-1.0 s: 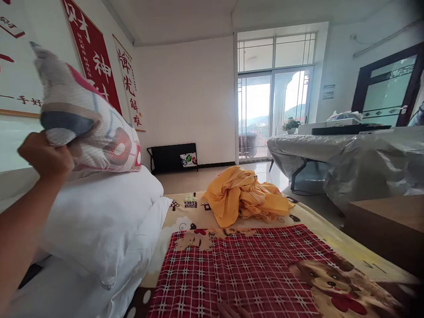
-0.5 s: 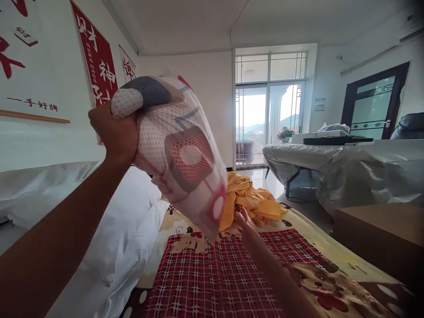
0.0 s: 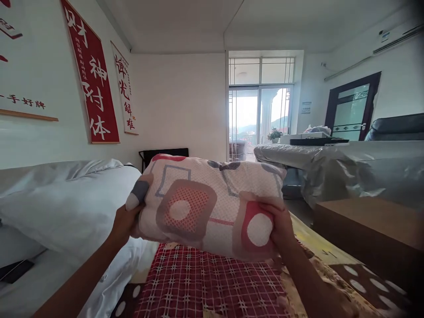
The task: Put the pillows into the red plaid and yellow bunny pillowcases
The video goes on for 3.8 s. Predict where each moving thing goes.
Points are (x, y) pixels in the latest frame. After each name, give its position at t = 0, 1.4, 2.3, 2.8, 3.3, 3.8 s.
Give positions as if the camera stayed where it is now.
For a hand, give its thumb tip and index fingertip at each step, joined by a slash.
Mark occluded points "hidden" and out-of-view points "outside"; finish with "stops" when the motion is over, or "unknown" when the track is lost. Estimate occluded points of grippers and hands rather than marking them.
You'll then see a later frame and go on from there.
geometric patterned pillow: (209, 205) (205, 225) (200, 233) (198, 237) (191, 230) (187, 229)
left hand: (148, 205)/(143, 203) (142, 227)/(140, 228) (256, 240)/(258, 230) (260, 249)/(258, 233) (235, 225)/(238, 219) (211, 212)/(216, 208)
right hand: (257, 205)/(265, 201) (251, 222)/(253, 208) unknown

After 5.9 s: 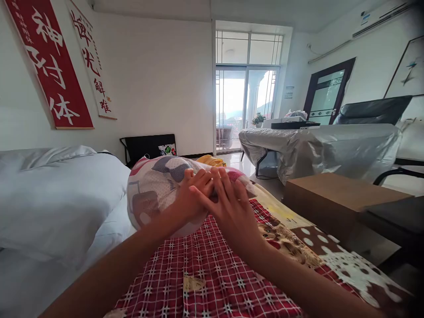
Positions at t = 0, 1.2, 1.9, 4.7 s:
geometric patterned pillow: (172, 193) (171, 221) (152, 180) (94, 228)
red plaid pillowcase: (219, 269) (219, 269) (219, 269) (247, 262)
right hand: (212, 201)/(190, 184) (216, 214)/(210, 212) (241, 198)/(241, 181) (205, 229)/(205, 224)

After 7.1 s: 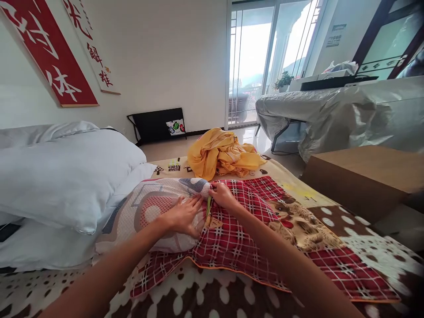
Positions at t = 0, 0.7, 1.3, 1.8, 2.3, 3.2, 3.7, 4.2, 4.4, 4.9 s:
geometric patterned pillow: (152, 215) (159, 216) (153, 221) (156, 219) (148, 218) (144, 225) (147, 223) (158, 225) (160, 226) (149, 224)
red plaid pillowcase: (256, 235) (251, 228) (257, 221) (249, 223) (244, 221) (235, 223) (243, 220) (242, 218) (238, 215) (231, 214)
left hand: (200, 236)/(206, 200) (182, 202)/(188, 197) (197, 196)/(197, 198) (185, 201)/(191, 194) (174, 234)/(185, 220) (169, 250)/(175, 217) (169, 240)/(177, 230) (182, 191)/(181, 193) (187, 190)/(187, 192) (157, 243)/(171, 223)

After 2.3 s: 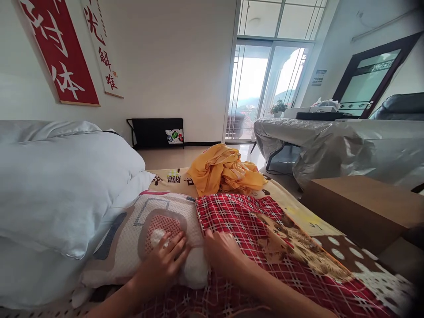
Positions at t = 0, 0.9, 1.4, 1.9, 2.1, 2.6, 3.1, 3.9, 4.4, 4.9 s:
geometric patterned pillow: (151, 240) (148, 250) (153, 248) (160, 248) (161, 249) (154, 249) (149, 260) (151, 261) (160, 249) (169, 245)
red plaid pillowcase: (262, 252) (260, 258) (255, 248) (254, 246) (250, 241) (247, 242) (262, 265) (249, 254) (243, 245) (237, 237)
left hand: (180, 261)/(193, 245) (176, 285)/(185, 242) (179, 273)/(186, 259) (190, 209)/(187, 210) (194, 207)/(193, 209) (161, 275)/(180, 249) (173, 270)/(183, 267) (183, 313)/outside (170, 207)/(172, 202) (182, 218)/(183, 221)
right hand: (209, 250)/(205, 247) (200, 246)/(212, 257) (193, 204)/(197, 202) (198, 196)/(197, 200) (187, 190)/(185, 194) (196, 246)/(200, 251) (183, 263)/(180, 271) (184, 206)/(188, 203) unknown

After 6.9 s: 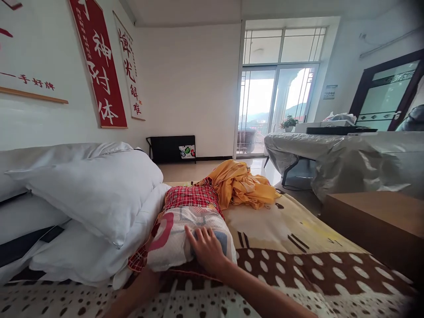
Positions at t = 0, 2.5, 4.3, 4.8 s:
geometric patterned pillow: (189, 234) hidden (204, 263) (198, 266)
red plaid pillowcase: (192, 199) (198, 209) (194, 214) (196, 218)
left hand: (166, 279)/(180, 261) (222, 233)/(223, 235) (217, 219)/(219, 220) (229, 245)/(231, 253)

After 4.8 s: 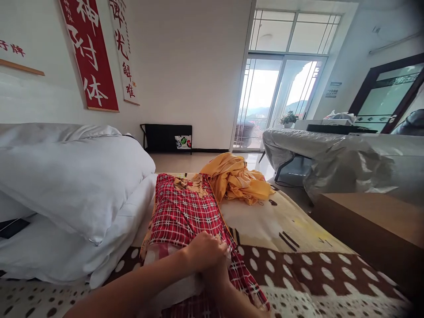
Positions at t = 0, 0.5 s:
left hand: (220, 247)/(222, 255) (160, 231)/(166, 226)
right hand: (203, 253)/(200, 247) (179, 279)/(177, 255)

